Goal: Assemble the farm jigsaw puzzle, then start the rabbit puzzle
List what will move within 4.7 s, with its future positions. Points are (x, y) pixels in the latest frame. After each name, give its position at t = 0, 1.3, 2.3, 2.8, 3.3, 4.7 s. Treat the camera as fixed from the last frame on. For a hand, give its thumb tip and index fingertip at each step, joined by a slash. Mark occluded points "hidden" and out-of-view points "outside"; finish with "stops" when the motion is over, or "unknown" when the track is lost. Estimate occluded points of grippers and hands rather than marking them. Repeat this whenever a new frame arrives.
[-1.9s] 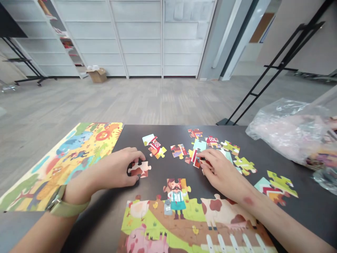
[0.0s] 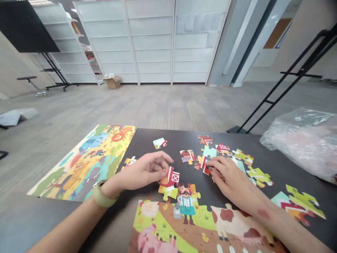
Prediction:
red barn door puzzle piece with green corner: (171, 181) (174, 165) (163, 162) (166, 151) stops
red, white and blue striped puzzle piece: (203, 164) (203, 164) (203, 167) (201, 169) (200, 170) (183, 190)
left hand: (170, 176)/(174, 166) (173, 168)/(171, 160) (163, 165)/(168, 162) (163, 168)/(171, 158) (164, 170)/(177, 164) (184, 204)/(199, 182)
right hand: (213, 169)/(205, 168) (215, 170)/(206, 169) (207, 175)/(203, 165) (208, 177)/(202, 164) (217, 177)/(201, 168) (195, 198)/(187, 196)

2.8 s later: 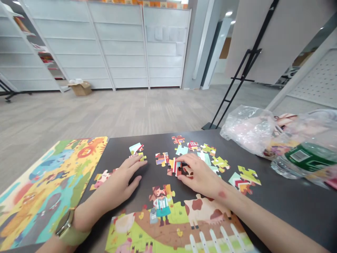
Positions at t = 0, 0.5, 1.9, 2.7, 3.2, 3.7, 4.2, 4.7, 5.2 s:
red, white and blue striped puzzle piece: (175, 167) (173, 169) (157, 193) (142, 195) (142, 197) (141, 197) (141, 199) (140, 198) (142, 196)
left hand: (138, 175)/(147, 163) (139, 177)/(152, 168) (158, 206)/(169, 180) (134, 211)/(147, 193) (137, 216)/(148, 200) (141, 208)/(149, 200) (141, 207)/(152, 203) (140, 208)/(149, 199) (148, 205)/(152, 194)
right hand: (181, 174)/(175, 163) (188, 172)/(174, 166) (168, 197)/(160, 197) (171, 191)/(165, 192) (170, 192)/(164, 193) stops

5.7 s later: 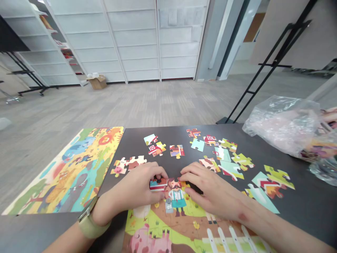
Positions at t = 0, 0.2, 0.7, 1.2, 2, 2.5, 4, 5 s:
red, white and blue striped puzzle piece: (158, 186) (158, 186) (152, 172) hidden hidden (154, 165) stops
purple and brown puzzle piece: (177, 150) (177, 150) (177, 150) (178, 151) (165, 168) (158, 183) (143, 189) (141, 190)
left hand: (163, 193)/(166, 184) (163, 193)/(166, 183) (158, 172)/(159, 171) (167, 160)/(176, 153) (166, 174)/(163, 157) (155, 183)/(151, 177) (145, 188)/(145, 181) (141, 188)/(143, 178)

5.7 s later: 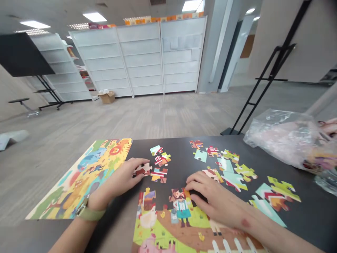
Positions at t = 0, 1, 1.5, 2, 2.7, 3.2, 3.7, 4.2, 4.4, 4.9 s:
red, white and blue striped puzzle piece: (159, 174) (160, 177) (157, 175) (153, 180) (145, 182) (160, 195) (160, 199) (159, 199) (159, 188) (153, 173)
left hand: (143, 173)/(150, 163) (154, 184)/(160, 175) (148, 178)/(155, 170) (148, 186)/(152, 177) (141, 189)/(148, 180) (153, 205)/(161, 191) (153, 211)/(159, 199) (154, 211)/(164, 196) (154, 197)/(163, 187) (152, 179)/(154, 171)

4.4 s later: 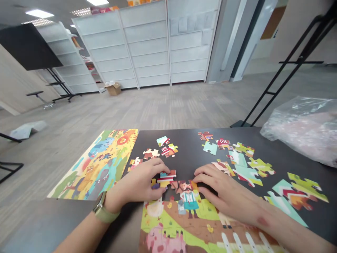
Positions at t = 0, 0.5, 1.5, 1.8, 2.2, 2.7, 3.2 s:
red, white and blue striped puzzle piece: (167, 179) (160, 163) (163, 162) (163, 162) (163, 162) (163, 162) hidden
red and orange barn window puzzle piece: (205, 136) (205, 136) (205, 136) (203, 135) (199, 139) (173, 185) (171, 180)
left hand: (162, 187)/(171, 177) (159, 170)/(161, 162) (161, 166)/(165, 163) (159, 167)/(165, 163) (158, 166)/(164, 161) (170, 188)/(176, 175) (170, 179)/(171, 174)
right hand: (200, 185)/(194, 187) (202, 189)/(195, 189) (215, 158)/(211, 147) (199, 137)/(208, 138) (204, 143)/(196, 140) (186, 187)/(173, 187) (187, 189)/(177, 177)

